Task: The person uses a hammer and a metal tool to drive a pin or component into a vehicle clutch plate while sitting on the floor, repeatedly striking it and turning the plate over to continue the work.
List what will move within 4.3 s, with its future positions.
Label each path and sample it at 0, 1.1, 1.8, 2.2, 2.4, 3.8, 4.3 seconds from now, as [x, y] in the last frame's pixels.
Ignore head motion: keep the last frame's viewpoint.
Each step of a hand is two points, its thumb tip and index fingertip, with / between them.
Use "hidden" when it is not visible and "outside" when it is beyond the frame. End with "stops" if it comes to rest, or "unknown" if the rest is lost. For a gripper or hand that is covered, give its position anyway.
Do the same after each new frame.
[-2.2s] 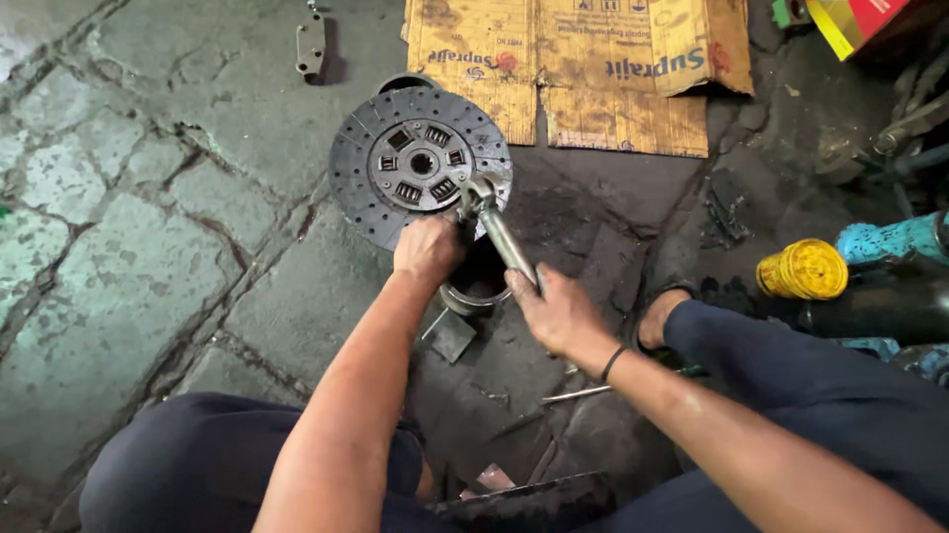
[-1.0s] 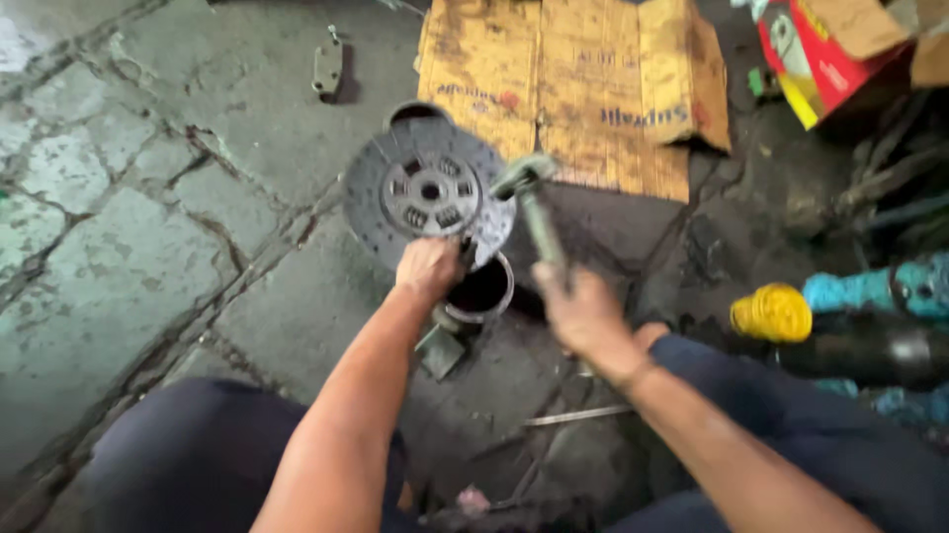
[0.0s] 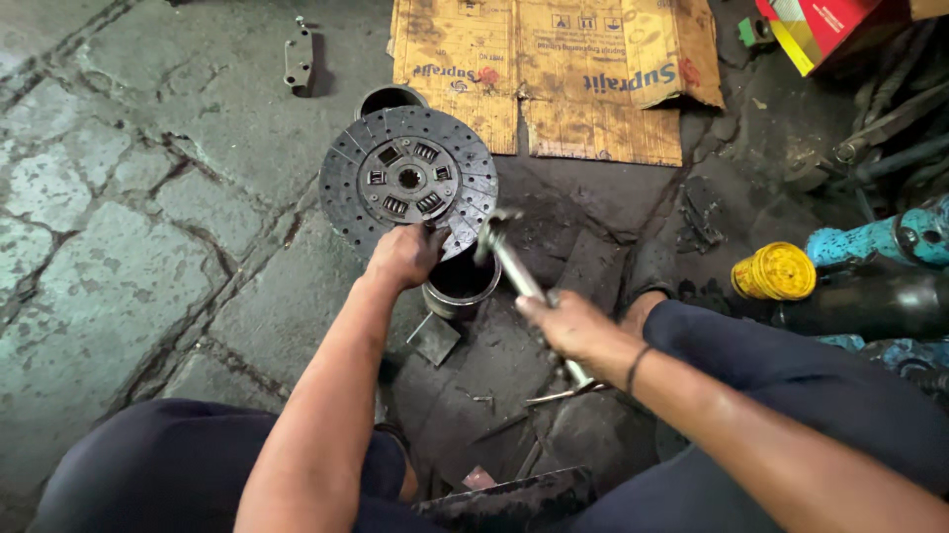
steel claw hammer: [529, 293] [505, 280] [510, 235] [624, 209] [528, 231] [501, 276] [483, 260]
small dark metal punch: [430, 231] [435, 231] [440, 234] [443, 238] [446, 242] [432, 234] [433, 236]
right hand: [521, 298]/[535, 320] [497, 289]/[510, 309] [503, 246]/[524, 269] [489, 297]/[518, 286] [519, 271]/[540, 274] [487, 278]/[509, 302] [471, 271]/[498, 283]

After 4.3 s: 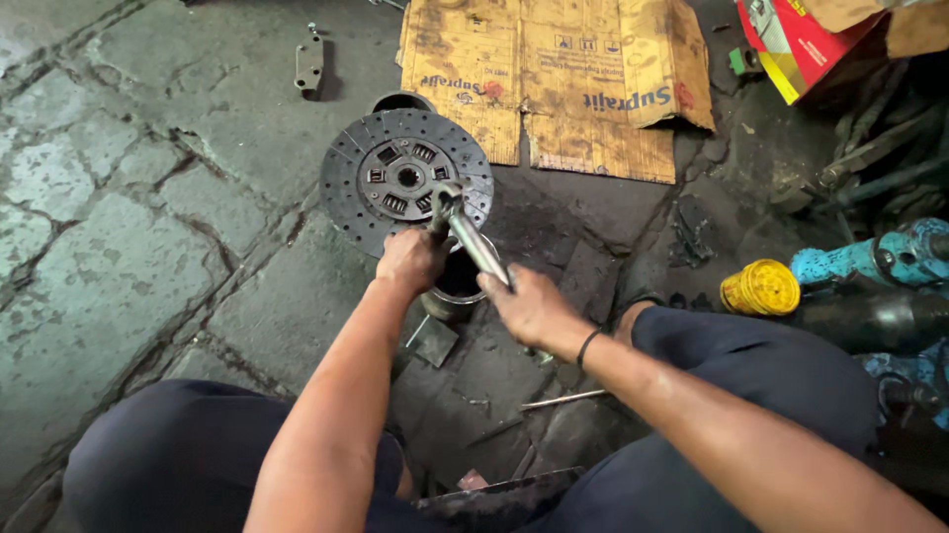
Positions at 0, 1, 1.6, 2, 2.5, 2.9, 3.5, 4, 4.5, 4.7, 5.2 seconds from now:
round clutch plate: [408, 176] [410, 177] [411, 181] [406, 180] [401, 178] [400, 175] [397, 181] [398, 186] [403, 193] [429, 207] [426, 196]
steel claw hammer: [489, 262] [585, 223] [504, 281] [500, 279] [496, 258] [512, 195] [552, 206] [582, 271] [552, 314] [554, 322] [561, 266]
small dark metal punch: [439, 240] [417, 217] [432, 234] [431, 233] [434, 239] [434, 234] [427, 228] [302, 239] [314, 280] [339, 266] [312, 151]
left hand: [448, 246]/[438, 249] [436, 223]/[422, 223] [439, 245]/[430, 248] [441, 244]/[426, 248] [445, 246]/[430, 248] [443, 242]/[430, 244] [431, 242]/[435, 230] [323, 231]/[339, 241] [335, 273]/[343, 280] [352, 260]/[348, 260] [343, 152]/[342, 146]
right hand: [478, 272]/[502, 285] [579, 258]/[593, 275] [493, 292]/[514, 321] [485, 285]/[504, 312] [489, 280]/[514, 283] [507, 231]/[524, 253] [542, 248]/[556, 267] [577, 280]/[592, 304] [535, 316]/[553, 342] [536, 319]/[551, 347] [542, 265]/[554, 282]

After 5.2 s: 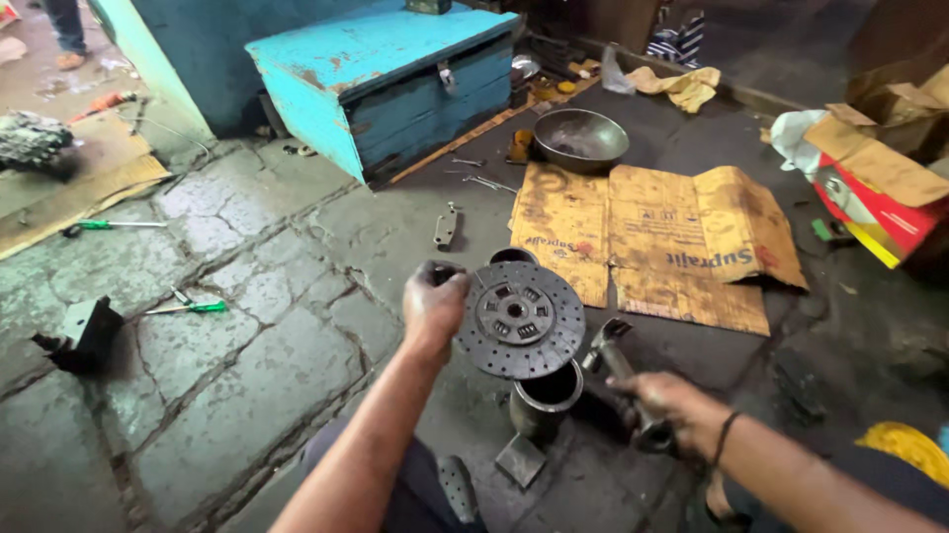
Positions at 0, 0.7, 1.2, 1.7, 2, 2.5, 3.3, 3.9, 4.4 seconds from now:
round clutch plate: [516, 311] [509, 334] [511, 352] [514, 294] [513, 300] [515, 296] [485, 300] [491, 293] [519, 276]
steel claw hammer: [629, 382] [596, 386] [578, 387] [582, 327] [612, 280] [638, 303] [617, 329] [615, 343] [627, 343]
small dark metal punch: [439, 274] [462, 318] [498, 334] [532, 259] [523, 253] [532, 254] [466, 337] [491, 336] hidden
left hand: [461, 276]/[459, 272] [466, 287]/[470, 299] [504, 300]/[506, 311] [539, 232]/[541, 247] [530, 230]/[527, 238] [535, 228]/[532, 238] [461, 375]/[470, 342] [484, 355]/[489, 334] [515, 314]/[518, 300]
right hand: [611, 379]/[622, 396] [580, 390]/[593, 408] [573, 373]/[585, 388] [561, 330]/[572, 346] [586, 318]/[601, 304] [603, 290]/[607, 303] [590, 304]/[606, 316] [583, 315]/[601, 328] [595, 313]/[613, 330]

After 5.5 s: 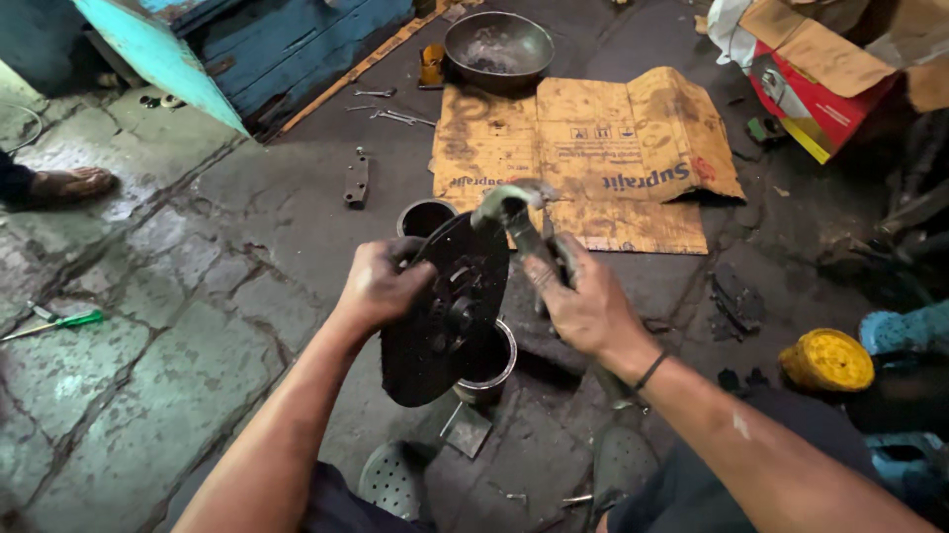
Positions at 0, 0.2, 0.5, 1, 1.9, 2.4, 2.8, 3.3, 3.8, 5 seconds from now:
round clutch plate: [449, 308] [448, 306] [446, 312] [445, 316] [448, 327] [449, 327] [443, 323] [442, 325] [449, 322] [438, 268]
steel claw hammer: [553, 281] [543, 285] [542, 299] [538, 299] [547, 318] [540, 316] [535, 320] [529, 329] [541, 299] [619, 326]
small dark metal punch: [406, 256] [406, 259] [404, 263] [400, 268] [401, 279] [402, 277] [392, 273] [392, 275] [396, 274] hidden
left hand: [428, 265]/[432, 245] [430, 270]/[434, 247] [425, 270]/[429, 248] [424, 272]/[425, 250] [425, 282]/[428, 255] [424, 282]/[425, 259] [419, 280]/[422, 254] [414, 281]/[416, 260] [421, 280]/[420, 251] [433, 330]/[456, 316]
right hand: [524, 265]/[533, 259] [514, 271]/[522, 267] [508, 282]/[526, 269] [509, 294]/[526, 291] [513, 287]/[535, 270] [507, 291]/[529, 269] [499, 290]/[517, 278] [491, 298]/[512, 293] [519, 274]/[524, 292] [611, 266]/[601, 295]

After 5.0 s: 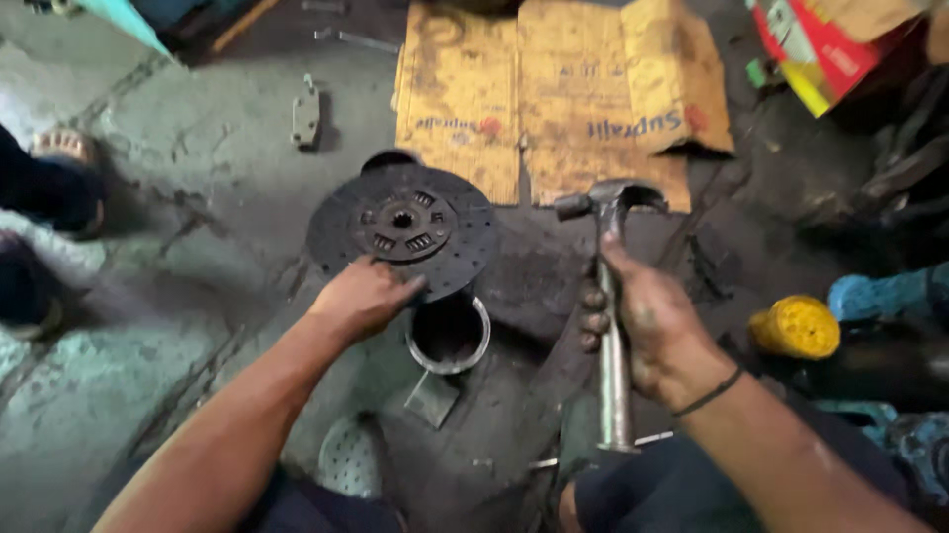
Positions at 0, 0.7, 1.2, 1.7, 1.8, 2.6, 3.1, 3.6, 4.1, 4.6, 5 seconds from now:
steel claw hammer: [612, 311] [598, 315] [570, 320] [568, 326] [568, 327] [558, 321] [557, 323] [543, 332] [544, 332] [537, 333] [487, 334]
small dark metal punch: hidden hidden hidden hidden hidden [340, 290] [348, 297] [384, 270] [414, 261] [416, 272] [424, 286]
left hand: [396, 296]/[423, 280] [375, 329]/[365, 266] [335, 278]/[330, 293] [345, 286]/[354, 312] [344, 286]/[354, 314] [343, 281]/[354, 305] [352, 291]/[361, 317] [378, 264]/[387, 273] [426, 275]/[419, 259] [426, 287]/[418, 272] [429, 297]/[434, 283]
right hand: [608, 239]/[594, 273] [584, 244]/[576, 278] [551, 254]/[548, 289] [547, 256]/[544, 293] [548, 258]/[543, 295] [536, 257]/[532, 292] [533, 259]/[529, 294] [506, 292]/[517, 310] [510, 292]/[521, 311] [500, 299]/[509, 312] [450, 310]/[475, 308]

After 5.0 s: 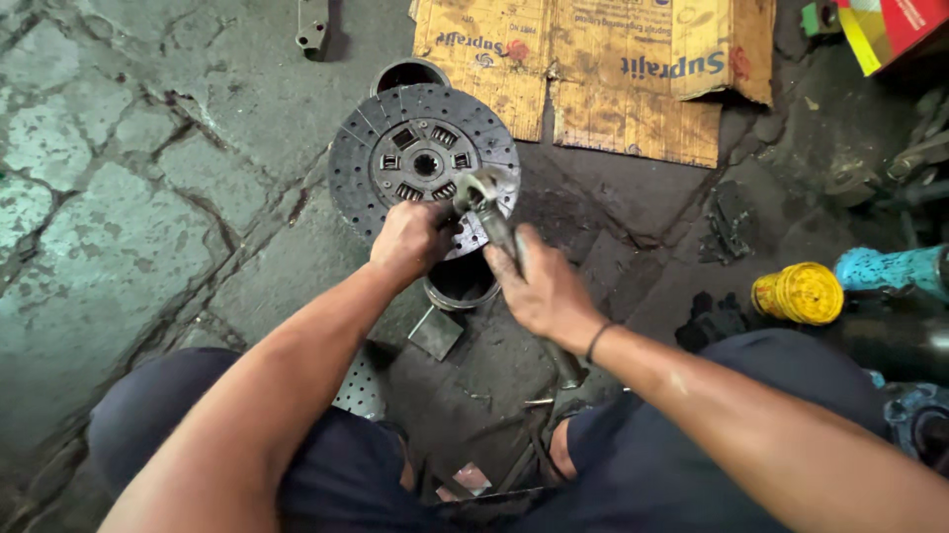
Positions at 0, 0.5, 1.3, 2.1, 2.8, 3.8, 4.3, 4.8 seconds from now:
steel claw hammer: [519, 274] [516, 278] [513, 255] [525, 220] [505, 262] [890, 73] [509, 303] [606, 295]
left hand: [454, 229]/[460, 214] [451, 232]/[452, 222] [459, 221]/[435, 235] [458, 224]/[433, 239] [462, 226]/[440, 237] [466, 226]/[443, 235] [448, 228]/[443, 235] [454, 217]/[432, 229]
right hand: [485, 245]/[507, 246] [484, 250]/[511, 248] [480, 230]/[506, 231] [514, 231]/[521, 229] [480, 252]/[507, 254] [777, 50]/[703, 66] [513, 315]/[530, 312] [588, 287]/[597, 313]

